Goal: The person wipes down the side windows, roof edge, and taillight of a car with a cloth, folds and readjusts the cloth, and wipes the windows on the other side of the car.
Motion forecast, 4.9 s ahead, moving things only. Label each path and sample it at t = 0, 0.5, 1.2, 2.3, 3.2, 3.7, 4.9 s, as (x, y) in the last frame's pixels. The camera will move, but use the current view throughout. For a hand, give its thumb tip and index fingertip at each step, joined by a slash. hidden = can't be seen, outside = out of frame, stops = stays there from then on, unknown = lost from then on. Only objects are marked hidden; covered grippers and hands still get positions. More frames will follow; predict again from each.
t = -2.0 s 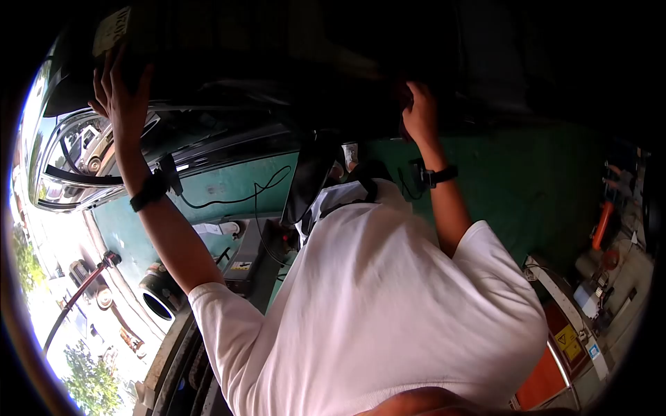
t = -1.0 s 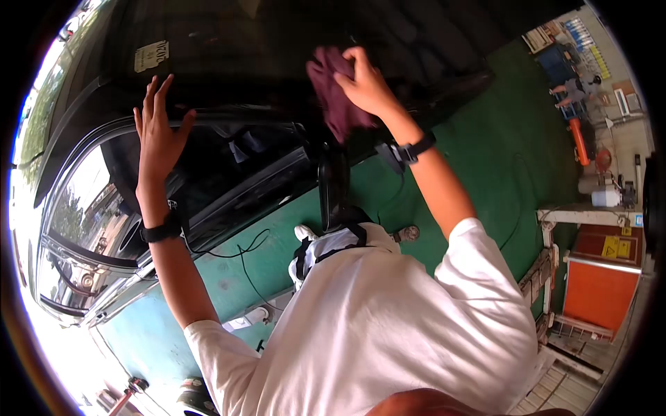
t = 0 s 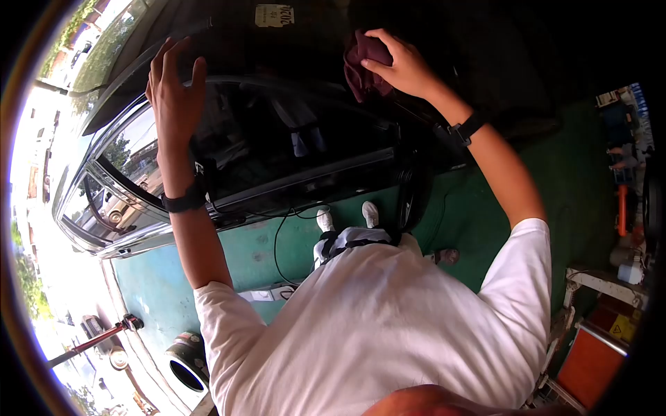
maroon cleaning cloth: (364, 64) (302, 20) outside (435, 5) hidden hidden outside
right hand: (363, 63)/(365, 35) (291, 7)/outside outside (441, 9)/outside unknown

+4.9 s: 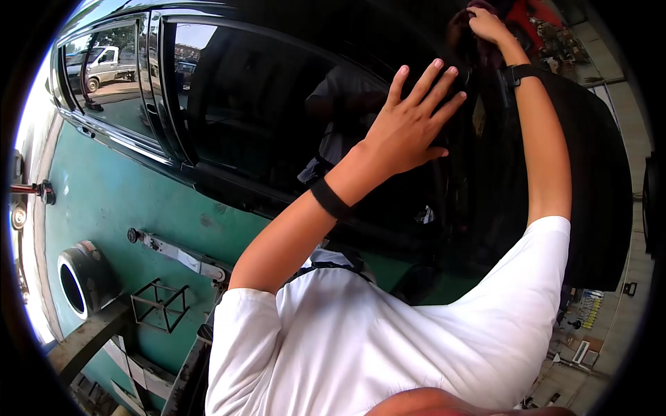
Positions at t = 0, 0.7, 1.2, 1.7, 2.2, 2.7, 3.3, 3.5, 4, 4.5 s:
maroon cleaning cloth: (475, 21) (498, 118) (495, 128) (531, 163) (470, 231) (487, 299) (479, 279) (529, 219) (521, 40) (557, 32)
left hand: (445, 153)/(462, 98) (292, 95)/(308, 50) (149, 19)/outside (170, 4)/outside (211, 104)/(234, 60) (345, 413)/outside outside outside unknown
right hand: (473, 18)/(466, 4) (499, 104)/(506, 96) (504, 111)/(505, 103) (535, 157)/(537, 144) (492, 211)/(499, 199) (500, 298)/(504, 289) (508, 275)/(516, 248) (581, 178)/(583, 157) (515, 7)/(526, 3) (561, 15)/(562, 4)

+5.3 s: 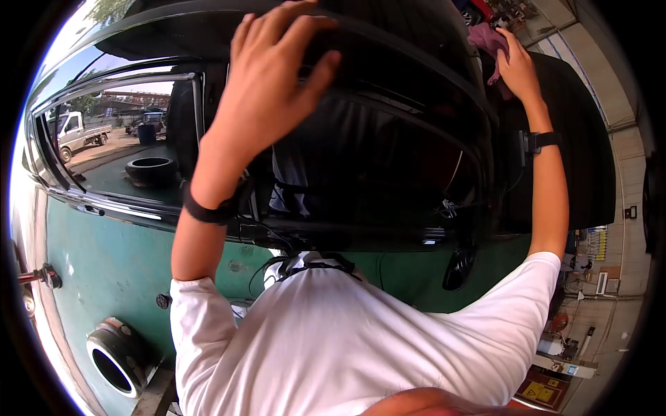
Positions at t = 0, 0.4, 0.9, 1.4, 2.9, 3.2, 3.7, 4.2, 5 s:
maroon cleaning cloth: (489, 50) (500, 68) (421, 1) (472, 33) (483, 61) (422, 27) (518, 104) (448, 36) (471, 40)
left hand: (332, 60)/(333, 20) (226, 38)/(215, 1) (133, 56)/(144, 1) (76, 323)/(87, 288) (235, 47)/(218, 14) (318, 63)/(298, 18) (349, 67)/(333, 20) (347, 63)/(334, 16) (328, 64)/(312, 17)
right hand: (501, 48)/(499, 30) (495, 61)/(493, 52) outside (457, 16)/(451, 11) (472, 60)/(469, 55) (414, 13)/(400, 8) (518, 96)/(514, 94) (427, 13)/(426, 22) (441, 17)/(451, 22)

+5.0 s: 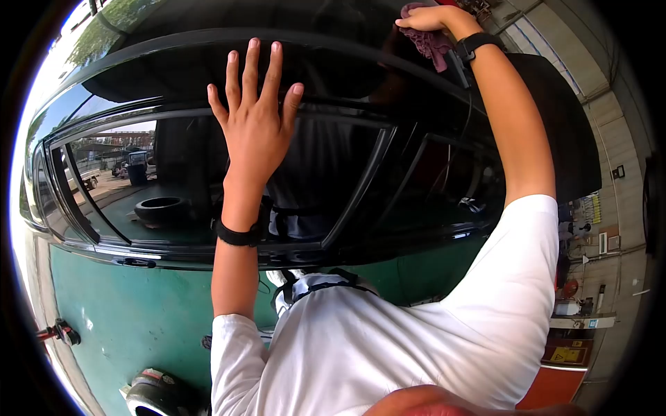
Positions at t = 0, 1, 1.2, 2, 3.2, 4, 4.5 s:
maroon cleaning cloth: (427, 40) (391, 54) (433, 63) outside (418, 48) (420, 9) (454, 29)
left hand: (300, 86)/(280, 47) (296, 87)/(281, 46) (256, 96)/(251, 52) (86, 137)/(63, 107) (75, 136)/(63, 109) unknown
right hand: (396, 23)/(406, 26) (381, 42)/(378, 21) (423, 50)/(429, 42) outside (415, 40)/(420, 48) (409, 3)/outside (455, 26)/(435, 14)

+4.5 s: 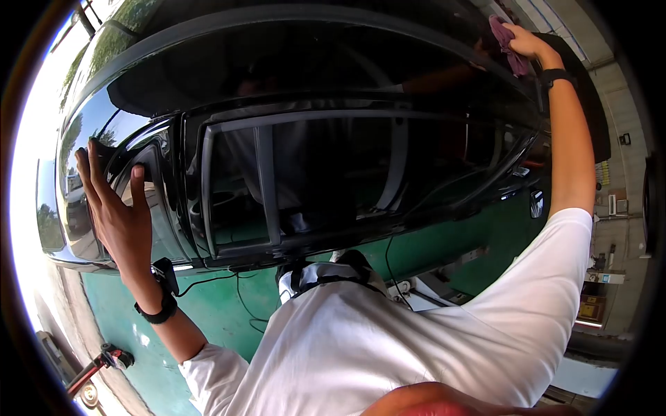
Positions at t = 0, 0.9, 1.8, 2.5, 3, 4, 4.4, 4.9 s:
maroon cleaning cloth: (509, 46) (467, 29) hidden (481, 26) outside (109, 11) outside (104, 68)
right hand: (511, 45)/(494, 30) (463, 19)/(461, 23) unknown

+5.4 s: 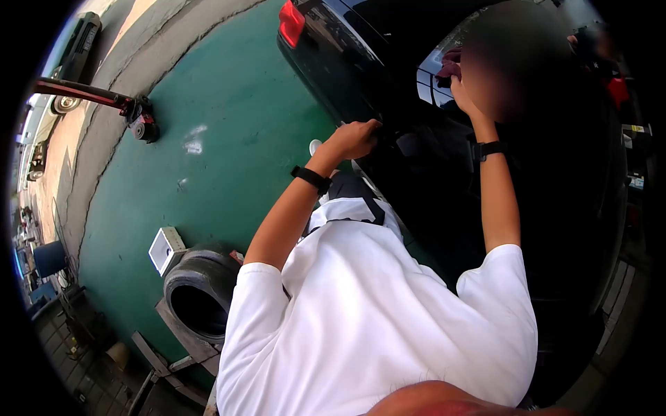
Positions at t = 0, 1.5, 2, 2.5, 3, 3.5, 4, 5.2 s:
maroon cleaning cloth: (452, 64) (263, 4) outside outside outside (239, 39) (295, 1) (295, 16)
left hand: (372, 142)/(378, 125) outside (229, 23)/outside (235, 4)/outside outside/(288, 3) (258, 33)/(258, 32) outside (306, 1)/(304, 9)
right hand: (451, 75)/(456, 62) (307, 6)/(306, 2) outside outside outside outside stops

